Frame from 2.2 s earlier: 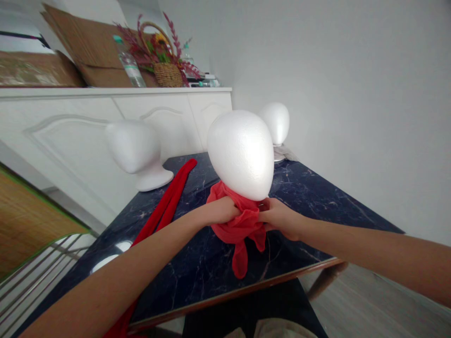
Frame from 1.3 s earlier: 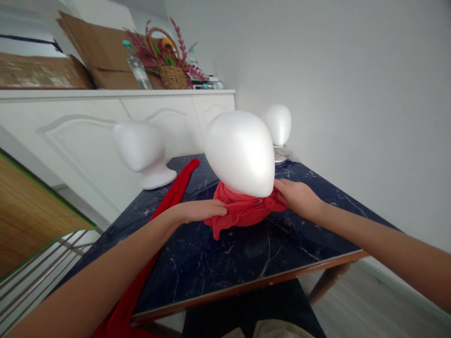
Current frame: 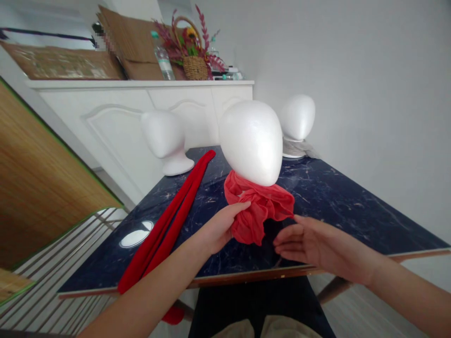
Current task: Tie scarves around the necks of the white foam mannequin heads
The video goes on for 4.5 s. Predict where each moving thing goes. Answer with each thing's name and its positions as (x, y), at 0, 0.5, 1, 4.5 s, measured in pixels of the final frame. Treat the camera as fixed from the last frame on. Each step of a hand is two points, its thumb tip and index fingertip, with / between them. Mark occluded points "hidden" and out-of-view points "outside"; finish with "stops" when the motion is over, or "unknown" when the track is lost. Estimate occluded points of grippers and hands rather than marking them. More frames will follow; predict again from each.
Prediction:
coral pink scarf: (257, 205) (254, 202) (258, 200) (303, 159)
left hand: (251, 205)/(260, 210) (259, 224)/(260, 236) (270, 236)/(269, 247) (178, 164)/(162, 164)
right hand: (289, 214)/(281, 232) (259, 194)/(251, 197) (261, 189)/(249, 194) unknown

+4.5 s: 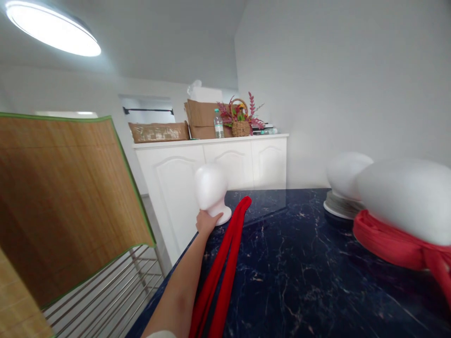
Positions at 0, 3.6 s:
long red scarf: (222, 268) (229, 246)
left hand: (221, 213)/(206, 210) (239, 178)/(237, 180)

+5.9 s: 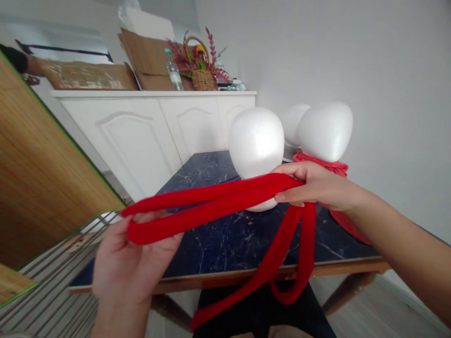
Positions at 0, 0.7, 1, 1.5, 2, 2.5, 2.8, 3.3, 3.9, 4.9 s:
long red scarf: (247, 193) (287, 88) (300, 66) (309, 167) (287, 173) (286, 178) (264, 212) (253, 223) (258, 209) (238, 215)
left hand: (137, 209)/(133, 213) (153, 56)/(141, 29) (175, 93)/(173, 88) (201, 152)/(193, 150) (195, 198)/(186, 190) (223, 183)/(230, 199) (257, 197)/(259, 202) (252, 210)/(255, 211) (249, 193)/(253, 189) (207, 229)/(201, 229)
right hand: (277, 201)/(267, 191) (341, 105)/(351, 128) (308, 66)/(321, 75) (282, 139)/(284, 141) (302, 178)/(302, 178) (289, 185)/(293, 193) (259, 199)/(257, 199) (249, 204)/(249, 203) (286, 201)/(287, 201) (290, 199)/(289, 202)

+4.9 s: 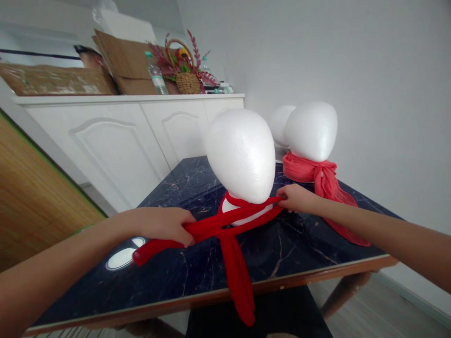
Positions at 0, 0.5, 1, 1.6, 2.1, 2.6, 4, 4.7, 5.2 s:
long red scarf: (225, 225) (223, 220) (214, 229) (215, 237) (220, 233) (228, 238) (252, 217) (259, 217) (265, 212)
left hand: (190, 245)/(183, 245) (181, 216)/(161, 234) (166, 251)/(139, 288) (160, 277)/(140, 313) unknown
right hand: (281, 203)/(281, 206) (284, 203)/(281, 206) (277, 205)/(280, 207) (270, 201)/(271, 198) (273, 201)/(271, 201) (267, 209)/(269, 204) (258, 246)/(257, 259) (262, 216)/(258, 209) (258, 200)/(254, 202)

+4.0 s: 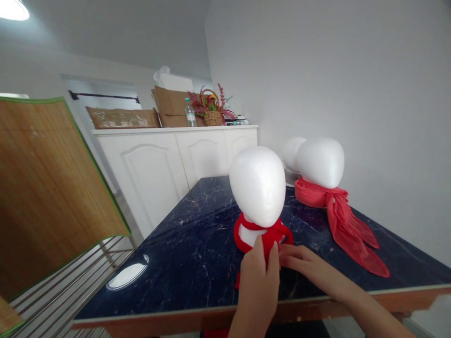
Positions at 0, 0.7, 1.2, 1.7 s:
long red scarf: (271, 235) (277, 236) (281, 232) (284, 230)
left hand: (272, 244)/(276, 254) (278, 253)/(283, 255) (324, 319)/(326, 322) outside/(320, 337)
right hand: (277, 261)/(276, 275) (280, 235)/(275, 228) (274, 221)/(270, 222) (276, 214)/(272, 222)

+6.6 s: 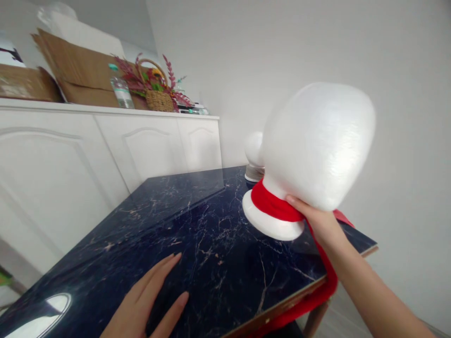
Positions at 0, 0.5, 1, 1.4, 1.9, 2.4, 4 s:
white foam mannequin head: (317, 148) (212, 162) (207, 177) stops
long red scarf: (283, 208) (248, 233) (236, 221) (237, 223) (239, 224) (230, 255) (164, 251)
left hand: (180, 293)/(177, 250) (213, 214)/(202, 191) (204, 239)/(197, 224) (224, 237)/(231, 219) (230, 225)/(229, 227) (213, 257)/(220, 260) (146, 254)/(155, 256)
right hand: (286, 198)/(298, 176) (216, 205)/(231, 182) (236, 202)/(233, 201) (230, 209)/(232, 212) (232, 207)/(234, 209) (232, 193)/(234, 194) (253, 200)/(251, 202)

